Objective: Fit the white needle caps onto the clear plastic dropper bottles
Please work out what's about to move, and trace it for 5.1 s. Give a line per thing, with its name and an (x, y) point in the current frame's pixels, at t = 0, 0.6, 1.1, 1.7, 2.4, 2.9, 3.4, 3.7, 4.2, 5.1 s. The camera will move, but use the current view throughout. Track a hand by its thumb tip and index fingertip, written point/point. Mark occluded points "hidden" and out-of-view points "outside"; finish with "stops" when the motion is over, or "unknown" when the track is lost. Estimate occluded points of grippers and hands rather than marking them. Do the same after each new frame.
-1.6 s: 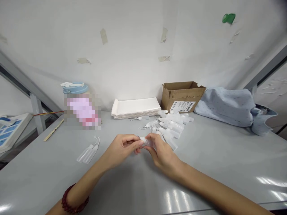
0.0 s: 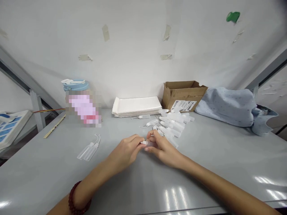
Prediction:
clear plastic dropper bottle: (151, 144) (147, 137) (149, 141) (151, 140) hidden hidden hidden hidden hidden hidden
white needle cap: (144, 143) (138, 137) (142, 141) (143, 141) hidden hidden hidden hidden hidden hidden
clear plastic dropper bottle: (91, 153) (91, 153) (91, 153) (91, 153) (91, 153) (91, 153) (91, 153) (99, 151) (145, 143) (146, 145)
white needle cap: hidden hidden hidden hidden hidden hidden hidden hidden (131, 130) (142, 140)
left hand: (144, 143)/(146, 149) (141, 134)/(139, 148) (142, 142)/(141, 146) (144, 144)/(145, 145) (96, 125)/(101, 122) (99, 129)/(105, 127) (105, 126)/(103, 127) (105, 126)/(104, 124) (130, 130)/(132, 124) (144, 141)/(143, 139)
right hand: (146, 147)/(148, 142) (149, 142)/(147, 136) (149, 138)/(150, 146) (150, 138)/(148, 142) (168, 127)/(158, 124) (123, 153)/(120, 146) (76, 168)/(96, 147) (98, 160)/(102, 143) (149, 151)/(142, 137) (152, 155)/(141, 141)

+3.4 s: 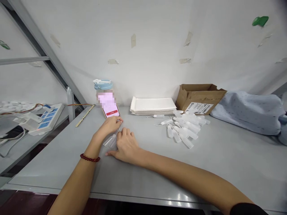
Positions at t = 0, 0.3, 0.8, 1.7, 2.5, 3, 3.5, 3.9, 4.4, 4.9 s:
clear plastic dropper bottle: (113, 143) (122, 142) (163, 138) (164, 141) (166, 146) (166, 147) (167, 146) (166, 142) (163, 144) (169, 144)
white needle cap: hidden hidden (151, 125) (161, 135) (161, 138) (160, 141) (162, 141) (161, 140) (162, 143) (163, 143)
left hand: (124, 121)/(122, 122) (124, 121)/(122, 119) (151, 125)/(151, 121) (163, 136)/(161, 134) (165, 139)/(161, 136) (162, 145)/(162, 138) (164, 141)/(164, 142) (165, 142)/(162, 147) (165, 140)/(158, 153) (166, 144)/(165, 149)
right hand: (104, 153)/(117, 138) (121, 149)/(123, 135) (165, 146)/(160, 133) (168, 151)/(158, 137) (169, 160)/(164, 150) (171, 162)/(163, 150) (171, 160)/(165, 150) (168, 149)/(162, 143) (167, 150)/(163, 147) (168, 151)/(163, 145)

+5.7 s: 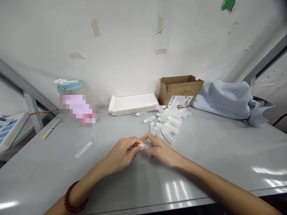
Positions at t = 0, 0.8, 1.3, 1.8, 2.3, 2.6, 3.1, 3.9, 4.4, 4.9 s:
clear plastic dropper bottle: (83, 150) (83, 150) (83, 150) (83, 150) (101, 149) (113, 149) (137, 147) (143, 144) (144, 145) (144, 147)
white needle cap: hidden hidden hidden (99, 127) (97, 116) (104, 117) (135, 134) (137, 134) (136, 133) (139, 137)
left hand: (142, 146)/(143, 152) (93, 124)/(93, 120) (95, 125)/(94, 123) (99, 129)/(98, 132) (99, 117)/(97, 117) (105, 118)/(104, 117) (137, 136)/(136, 134) (139, 135)/(141, 136) (136, 133)/(137, 137) (140, 137)/(141, 139)
right hand: (149, 154)/(143, 144) (164, 115)/(173, 104) (162, 116)/(169, 107) (136, 144)/(135, 138) (72, 157)/(80, 145) (93, 162)/(92, 147) (138, 155)/(134, 136) (146, 153)/(140, 137) (147, 152)/(140, 141) (150, 150)/(138, 145)

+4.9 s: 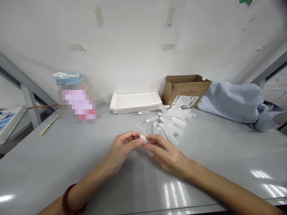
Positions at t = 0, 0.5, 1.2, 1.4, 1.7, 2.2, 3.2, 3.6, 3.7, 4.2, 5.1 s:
clear plastic dropper bottle: (148, 149) (148, 151) (148, 156) (148, 153) (146, 152) (146, 152) (154, 146) (155, 142) (154, 142) (155, 143) (154, 147)
white needle cap: (143, 139) (142, 139) (141, 144) (141, 142) (141, 144) (141, 144) (145, 146) (145, 145) (144, 145) (147, 147) (146, 149)
left hand: (144, 138)/(145, 140) (142, 140)/(145, 143) (141, 145)/(143, 143) (140, 143)/(143, 139) (141, 143)/(142, 139) (141, 142)/(142, 140) (146, 147)/(145, 151) (146, 146)/(148, 148) (146, 147)/(148, 150) (145, 151)/(148, 150) (146, 152)/(141, 159)
right hand: (153, 152)/(141, 147) (150, 156)/(142, 156) (146, 174)/(143, 164) (146, 170)/(144, 163) (150, 160)/(141, 165) (150, 158)/(142, 164) (151, 146)/(149, 147) (151, 146)/(148, 142) (152, 146)/(147, 142) (152, 141)/(150, 145) (149, 140)/(151, 148)

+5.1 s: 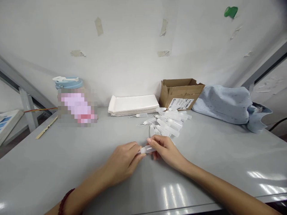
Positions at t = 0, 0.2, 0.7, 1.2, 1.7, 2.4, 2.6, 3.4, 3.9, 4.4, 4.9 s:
clear plastic dropper bottle: (150, 149) (148, 146) (157, 139) (157, 139) (156, 140) (156, 141) (156, 142) (155, 144) (153, 146) (153, 143) (130, 142)
white needle cap: (143, 150) (142, 150) (150, 141) (151, 142) (149, 142) (149, 143) (149, 144) (149, 146) (147, 148) (146, 145) (123, 136)
left hand: (142, 153)/(138, 161) (145, 151)/(134, 162) (143, 149)/(143, 157) (140, 144)/(142, 152) (141, 143)/(144, 150) (142, 144)/(143, 153) (142, 144)/(143, 152) (141, 146)/(141, 157) (142, 149)/(140, 160) (142, 146)/(140, 156) (123, 130)/(118, 141)
right hand: (145, 141)/(148, 150) (147, 149)/(143, 146) (157, 140)/(152, 140) (157, 137)/(153, 140) (155, 139)/(152, 141) (155, 139)/(151, 143) (154, 140)/(151, 144) (153, 144)/(150, 145) (153, 146)/(149, 146) (151, 144)/(149, 143) (159, 134)/(155, 130)

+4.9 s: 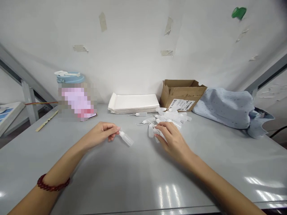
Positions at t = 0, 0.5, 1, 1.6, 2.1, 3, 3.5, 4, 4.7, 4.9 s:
clear plastic dropper bottle: (128, 140) (123, 144) (129, 143) (129, 143) hidden hidden hidden hidden hidden hidden
white needle cap: (122, 134) (117, 140) hidden hidden hidden hidden hidden hidden hidden hidden
clear dropper bottle with white needle cap: hidden hidden (155, 134) (150, 138) stops
left hand: (122, 128)/(116, 138) (120, 127)/(118, 132) (128, 131)/(130, 125) (130, 135)/(135, 135) (135, 139)/(137, 140) (135, 140)/(137, 143) (134, 139)/(137, 143) (134, 141)/(137, 144) (134, 141)/(137, 144) (133, 139)/(135, 141)
right hand: (157, 134)/(154, 130) (163, 131)/(161, 131) (157, 135)/(152, 130) (155, 138)/(148, 135) (155, 137)/(148, 135) (157, 137)/(150, 136) stops

